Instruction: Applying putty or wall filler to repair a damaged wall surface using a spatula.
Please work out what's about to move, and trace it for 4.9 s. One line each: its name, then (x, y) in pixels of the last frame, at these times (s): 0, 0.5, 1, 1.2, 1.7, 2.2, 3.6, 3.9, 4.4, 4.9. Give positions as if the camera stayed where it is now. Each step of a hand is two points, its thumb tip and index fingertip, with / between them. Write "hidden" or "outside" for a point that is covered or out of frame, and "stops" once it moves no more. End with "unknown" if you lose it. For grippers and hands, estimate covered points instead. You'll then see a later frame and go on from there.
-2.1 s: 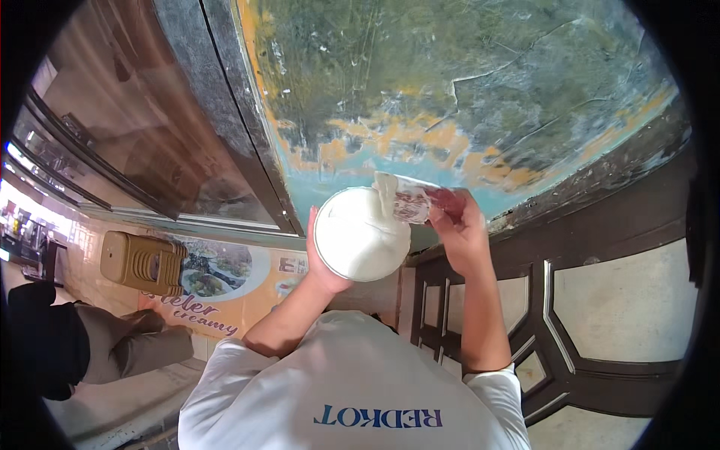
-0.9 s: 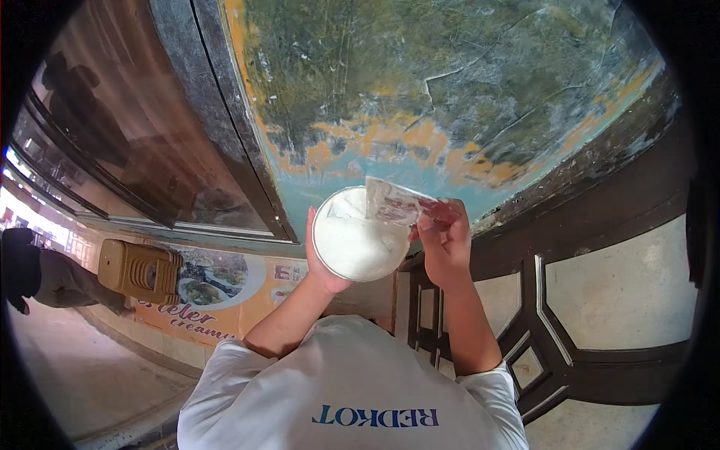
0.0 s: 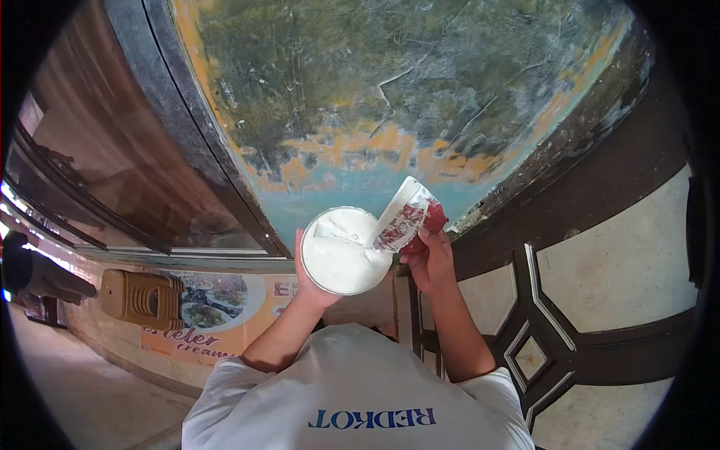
round tub of white putty: (347, 251) (380, 241) (415, 245) (412, 248) (405, 258) (395, 262) (389, 271) (393, 272) (390, 275) (377, 277)
red putty spatula: (409, 219) (432, 218) (486, 150) (473, 157) (475, 161) (471, 155) (452, 194) (469, 144) (446, 160) (425, 131)
left hand: (298, 228)/(347, 214) (334, 217)/(386, 204) (370, 221)/(415, 209) unknown
right hand: (421, 226)/(414, 212) (446, 223)/(439, 213) (475, 175)/(478, 154) (458, 179)/(457, 159) (471, 184)/(463, 165) (485, 158)/(489, 152) (463, 209)/(456, 194) (491, 151)/(486, 138) (446, 182)/(439, 165) (438, 133)/(441, 122)

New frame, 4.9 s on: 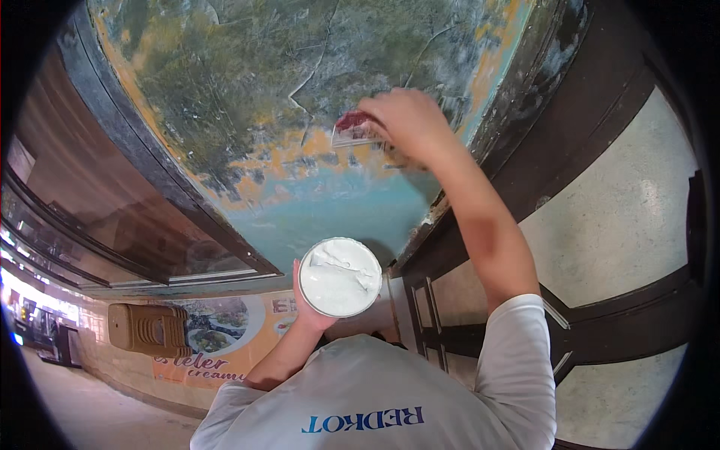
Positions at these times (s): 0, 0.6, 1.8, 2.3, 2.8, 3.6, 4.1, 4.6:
round tub of white putty: (340, 278) (325, 278) hidden hidden (278, 275) (275, 280) hidden hidden
red putty spatula: (357, 128) (359, 157) (342, 107) (305, 129) (306, 154) (346, 129) (342, 167) (311, 190)
left hand: (295, 260)/(337, 243) (280, 260)/(325, 244) unknown
right hand: (369, 127)/(371, 116) (358, 177)/(342, 164) (352, 102)/(363, 89) (315, 157)/(299, 146) (313, 174)/(299, 169) (349, 166)/(329, 149) (341, 190)/(323, 180) (313, 206)/(293, 199)

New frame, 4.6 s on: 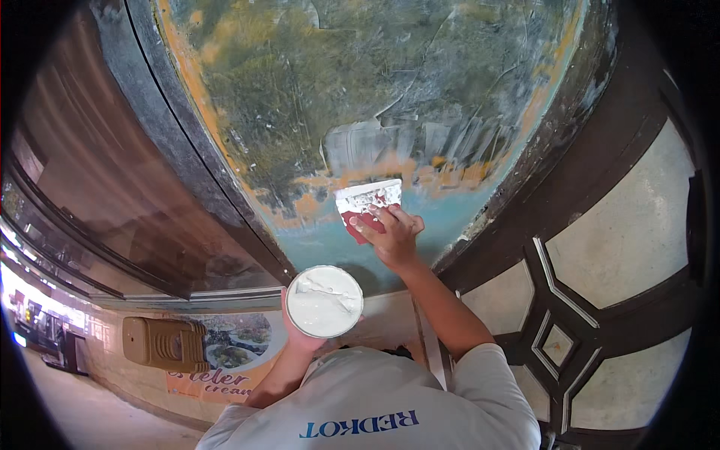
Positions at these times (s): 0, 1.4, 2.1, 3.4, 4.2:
round tub of white putty: hidden (334, 294) (379, 286) (371, 294) (326, 294)
red putty spatula: (368, 207) (423, 145) (455, 183) (441, 200) (374, 149)
right hand: (369, 222)/(351, 216) (423, 176)/(405, 161) (452, 200)/(441, 189) (439, 213)/(426, 203) (374, 183)/(353, 169)

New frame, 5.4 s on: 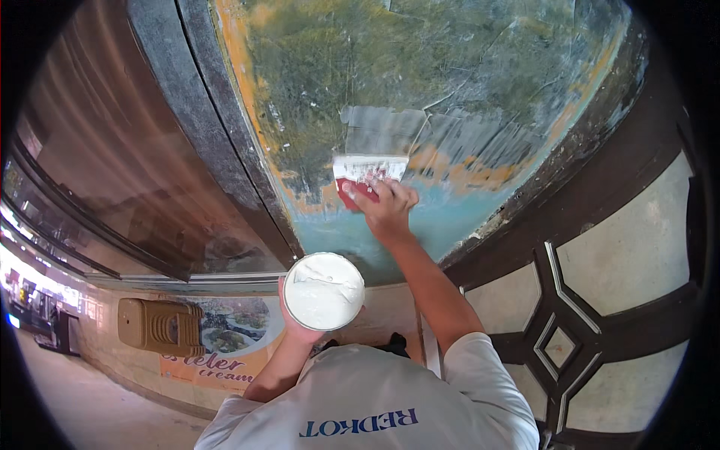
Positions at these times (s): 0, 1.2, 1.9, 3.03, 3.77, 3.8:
round tub of white putty: (324, 291) (300, 300) (295, 300) (314, 301) (342, 296) (340, 295)
red putty spatula: (367, 178) (323, 145) (329, 104) (305, 203) (334, 278) (332, 278)
left hand: (277, 278)/(318, 258) (257, 283)/(296, 266) (251, 284)/(293, 266) (267, 293)/(305, 264) (293, 285)/(330, 258) (291, 285)/(328, 258)
right hand: (367, 198)/(345, 190) (338, 141)/(344, 131) (346, 97)/(366, 82) (332, 215)/(320, 202) (349, 276)/(345, 264) (348, 277)/(344, 265)

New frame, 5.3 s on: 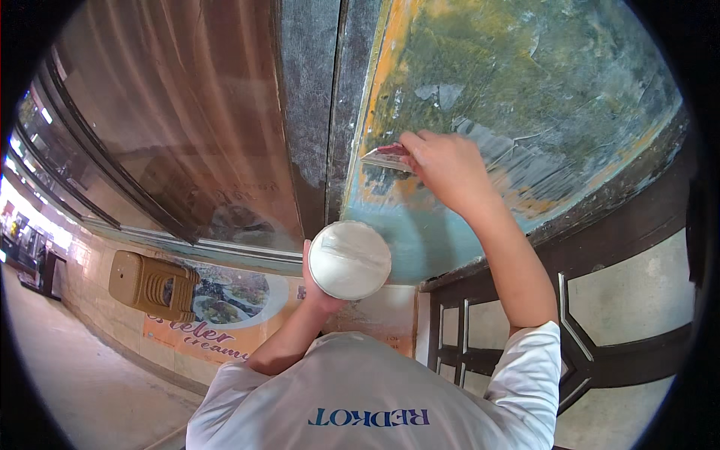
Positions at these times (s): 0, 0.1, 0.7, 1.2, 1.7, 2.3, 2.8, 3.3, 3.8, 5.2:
round tub of white putty: (350, 261) (343, 262) (340, 266) (342, 268) (347, 271) (335, 274) (335, 276) (333, 277) (347, 277) (391, 284)
red putty spatula: (388, 156) (391, 150) (384, 173) (386, 169) (418, 126) (377, 195) (446, 88) (384, 220) (535, 74) (460, 208)
left hand: (305, 240)/(352, 229) (300, 243)/(346, 231) (297, 247)/(342, 235) (298, 249)/(345, 238) (302, 250)/(347, 239) (292, 253)/(339, 243) (293, 254)/(338, 244) (292, 255)/(336, 244) (304, 255)/(347, 244) (351, 263)/(395, 252)
right hand: (408, 159)/(414, 152) (414, 158)/(420, 151) (410, 175)/(412, 168) (411, 176)/(411, 169) (412, 155)/(395, 135) (394, 202)/(386, 192) (456, 117)/(445, 96) (393, 233)/(384, 220) (536, 113)/(534, 96) (457, 224)/(453, 212)

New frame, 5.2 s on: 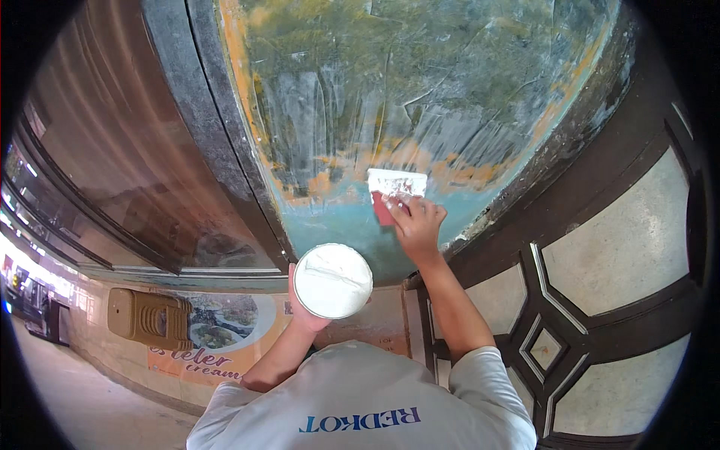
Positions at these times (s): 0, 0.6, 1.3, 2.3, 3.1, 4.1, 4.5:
round tub of white putty: (333, 281) (350, 284) (368, 287) (381, 288) (383, 287) (309, 293) (288, 287)
red putty spatula: (394, 193) (477, 83) (431, 171) (460, 186) (458, 209) (346, 203) (348, 191)
right hand: (396, 211)/(386, 199) (481, 117)/(471, 93) (454, 181)/(447, 170) (478, 194)/(472, 184) (461, 226)/(458, 210) (353, 212)/(355, 202) (352, 198)/(355, 192)

